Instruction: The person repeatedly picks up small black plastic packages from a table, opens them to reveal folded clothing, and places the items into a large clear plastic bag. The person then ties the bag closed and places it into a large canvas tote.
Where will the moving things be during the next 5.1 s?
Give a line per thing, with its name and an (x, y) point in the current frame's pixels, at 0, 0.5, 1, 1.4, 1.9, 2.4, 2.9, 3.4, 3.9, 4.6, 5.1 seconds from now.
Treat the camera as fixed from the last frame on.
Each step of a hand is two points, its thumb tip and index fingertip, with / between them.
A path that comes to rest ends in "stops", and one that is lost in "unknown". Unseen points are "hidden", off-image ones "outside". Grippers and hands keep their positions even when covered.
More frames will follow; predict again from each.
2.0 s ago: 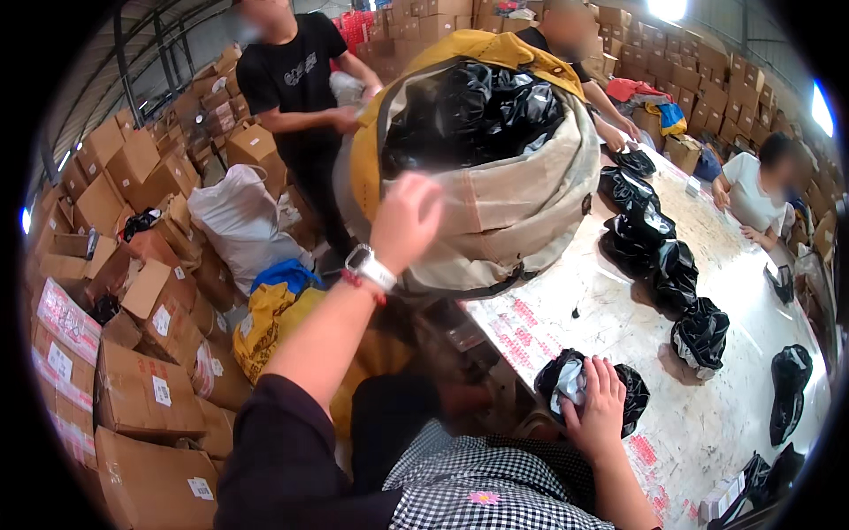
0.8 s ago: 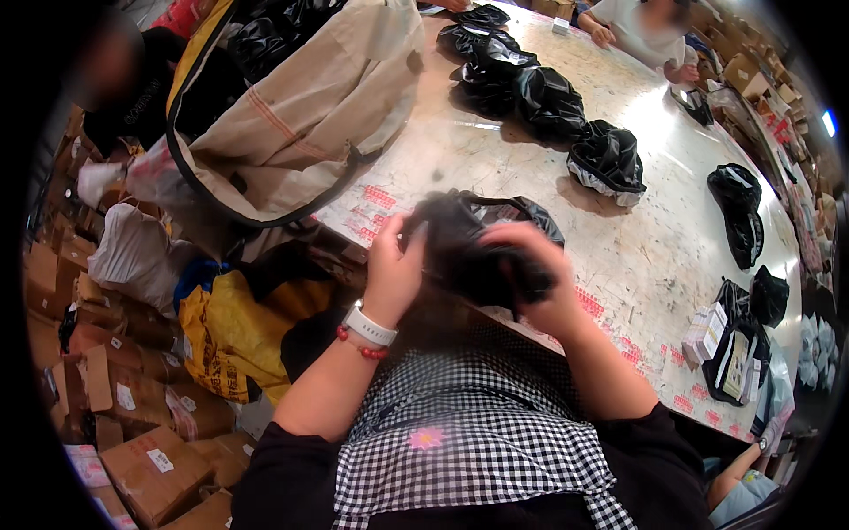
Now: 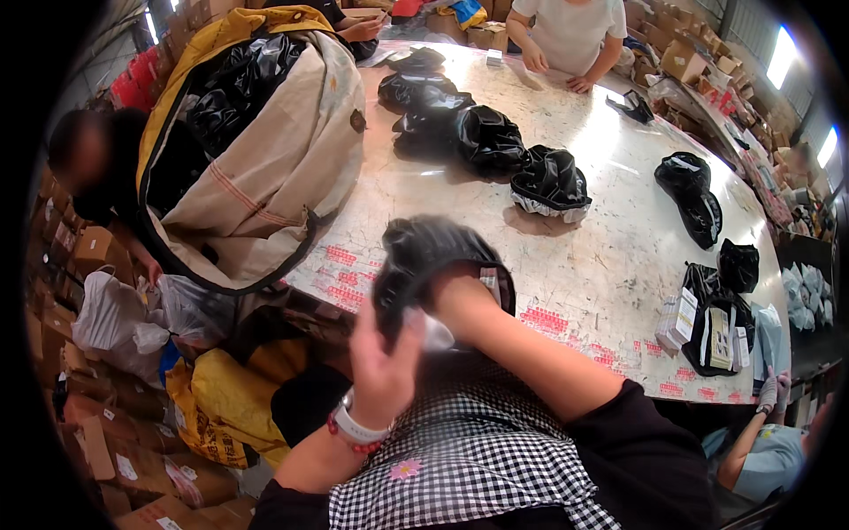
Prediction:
glossy black elastic cap: (438, 276) (420, 303) (679, 241) (677, 226) stops
glossy black elastic cap: (549, 180) (549, 180) (549, 180) (535, 180) (452, 264) (485, 256) (476, 327) stops
glossy black elastic cap: hidden hidden hidden hidden hidden (194, 113) (258, 221) (445, 253) (400, 251) (411, 265) (448, 254)
light grey fabric cap: hidden hidden hidden hidden (466, 240) (492, 210) (455, 260) stops
left hand: (422, 316)/(408, 284) (419, 296)/(414, 283) (424, 316)/(412, 286) (439, 327)/(429, 289) (220, 162)/(209, 156) (219, 125)/(205, 118) (285, 234)/(268, 225) (395, 305)/(352, 283) (313, 268)/(299, 239) (302, 261)/(304, 228) (354, 246)/(355, 215)
right hand: (416, 303)/(417, 273) (420, 339)/(440, 266) (691, 213)/(708, 196) (565, 200)/(565, 176) (486, 263)/(486, 257) (530, 228)/(522, 214) (501, 223)/(508, 194) (453, 272)/(440, 249) (483, 266)/(485, 197) (500, 260)/(488, 195) (531, 225)/(514, 181)

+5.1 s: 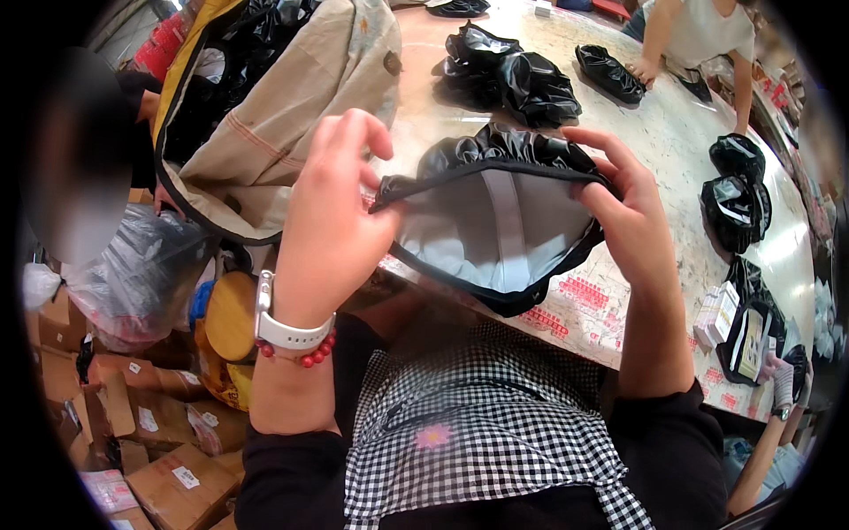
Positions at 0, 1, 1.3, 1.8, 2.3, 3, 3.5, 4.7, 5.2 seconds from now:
glossy black elastic cap: (515, 299) (491, 250) (448, 258) (416, 257) (447, 218) (411, 246) (416, 283) (647, 198) (647, 198)
glossy black elastic cap: (488, 212) (590, 210) (552, 246) hidden hidden hidden hidden hidden hidden
light grey fabric cap: (496, 218) (496, 218) (496, 218) (496, 218) (496, 218) (496, 218) (496, 218) (499, 247) (719, 94)
left hand: (379, 196)/(381, 161) (530, 231)/(506, 200) (439, 235)/(414, 243) (394, 254)/(379, 222) (427, 282)/(408, 257) (385, 226)/(363, 223) (307, 245)/(369, 257) (485, 267)/(483, 246) (404, 299)/(402, 299)
right hand: (585, 188)/(568, 136) (603, 200)/(597, 137) (556, 232)/(546, 190) (434, 298)/(419, 273) (450, 191)/(440, 187) (446, 198)/(446, 177) (439, 287)/(424, 260) (515, 265)/(513, 211) (552, 81)/(579, 29)

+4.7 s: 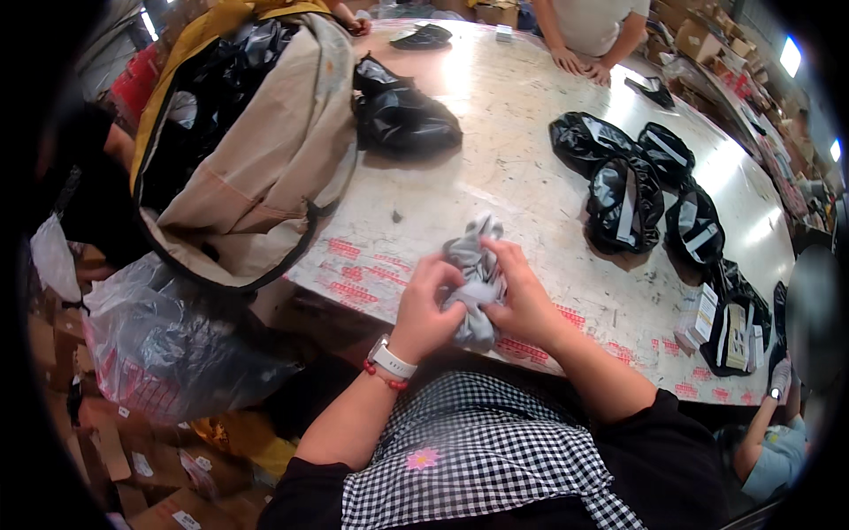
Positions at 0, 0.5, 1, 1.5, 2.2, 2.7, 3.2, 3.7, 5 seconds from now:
light grey fabric cap: (474, 281) (682, 115) (431, 124) stops
large clear plastic bag with red print: (179, 342) (179, 342) (179, 342) (177, 340) (192, 347) (209, 362) (208, 362) (200, 359) (210, 358)
left hand: (461, 301)/(457, 281) (385, 337)/(383, 337) (310, 351)/(303, 343) (114, 318)/(87, 331) (198, 364)/(182, 347) (185, 339)/(190, 327) (171, 337)/(201, 330) (207, 339)/(193, 343) (216, 336)/(210, 333)
right hand: (490, 297)/(484, 245) (513, 119)/(539, 61) (417, 310)/(412, 265) (411, 317)/(385, 271) (375, 220)/(374, 173) (220, 356)/(201, 344) (197, 357)/(208, 343) (200, 325)/(224, 346) (219, 332)/(224, 326)

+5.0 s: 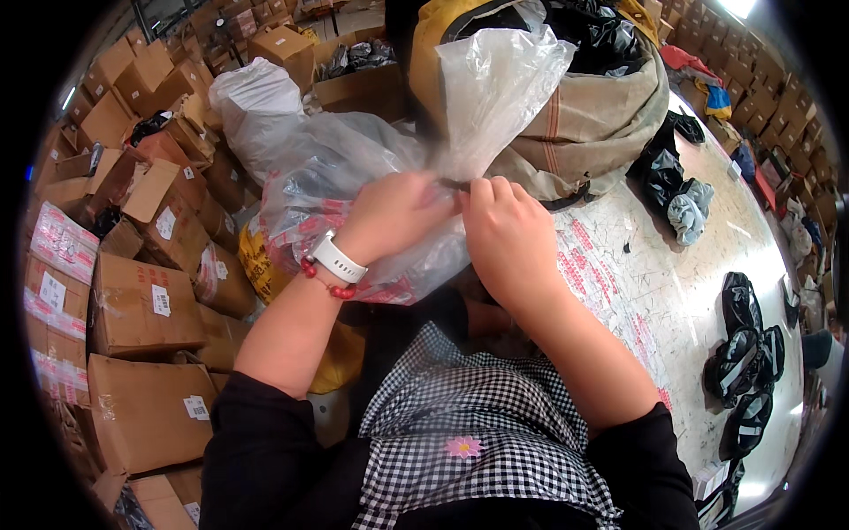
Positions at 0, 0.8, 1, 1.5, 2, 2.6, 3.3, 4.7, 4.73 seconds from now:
left hand: (448, 202)/(431, 193) (450, 204)/(439, 199) (458, 200)/(441, 192) (461, 206)/(444, 190) (465, 202)/(443, 189) (465, 197)/(472, 180) (462, 170)/(473, 180) (479, 171)/(475, 197) (482, 174)/(474, 200)
right hand: (468, 203)/(481, 204) (484, 199)/(491, 190) (474, 198)/(480, 183) (476, 198)/(480, 193) (480, 205)/(490, 204) (481, 214)/(480, 221) (479, 204)/(493, 189) (484, 216)/(493, 209) (487, 217)/(494, 209)

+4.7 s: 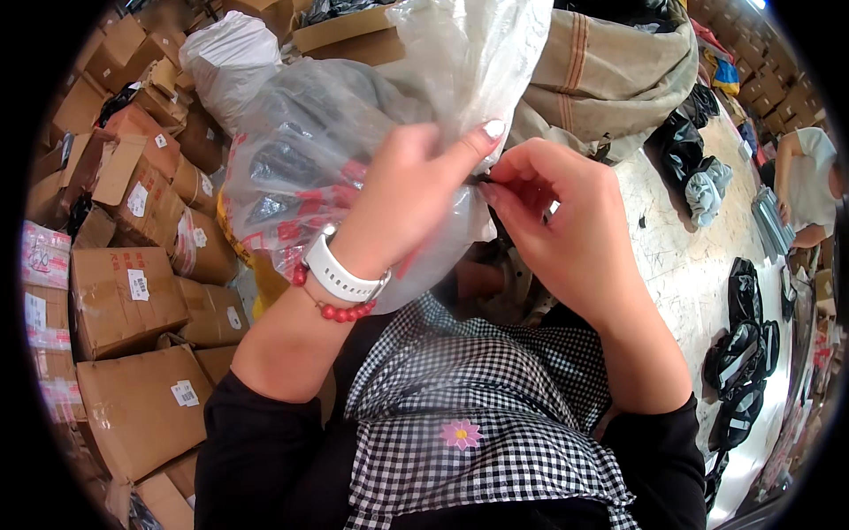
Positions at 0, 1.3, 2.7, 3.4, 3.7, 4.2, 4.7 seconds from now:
large clear plastic bag with red print: (348, 183) (340, 190) (331, 189) (342, 198) stops
left hand: (490, 132)/(477, 163) (479, 146)/(471, 183) (451, 160)/(462, 164) (445, 163)/(462, 168) (445, 157)/(462, 167) (466, 161)/(467, 174) (456, 159)/(462, 176)
right hand: (495, 189)/(505, 180) (501, 206)/(499, 188) (448, 214)/(485, 213) (472, 236)/(480, 248) (492, 197)/(478, 210) (491, 217)/(495, 204) (485, 223)/(488, 211)

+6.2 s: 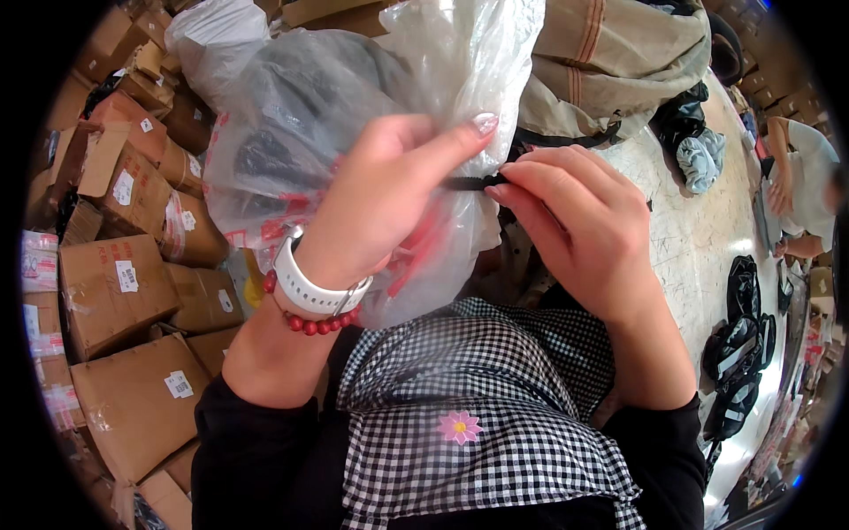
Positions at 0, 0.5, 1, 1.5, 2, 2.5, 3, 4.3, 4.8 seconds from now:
large clear plastic bag with red print: (342, 170) (339, 178) (335, 176) (326, 159) (329, 139) (335, 141) (333, 137) (403, 136) (420, 130)
left hand: (475, 128)/(487, 143) (490, 146)/(488, 159) (469, 114)/(480, 136) (454, 116)/(474, 132) (460, 116)/(474, 127) (473, 104)/(474, 130) (465, 108)/(462, 142) (340, 138)/(296, 142) (350, 119)/(315, 115)
right hand: (510, 198)/(515, 169) (517, 208)/(523, 198) (525, 182)/(536, 174) (466, 186)/(492, 205) (496, 199)/(505, 188) (504, 185)/(514, 177) (495, 191)/(507, 181) (583, 45)/(572, 77) (570, 72)/(562, 98)

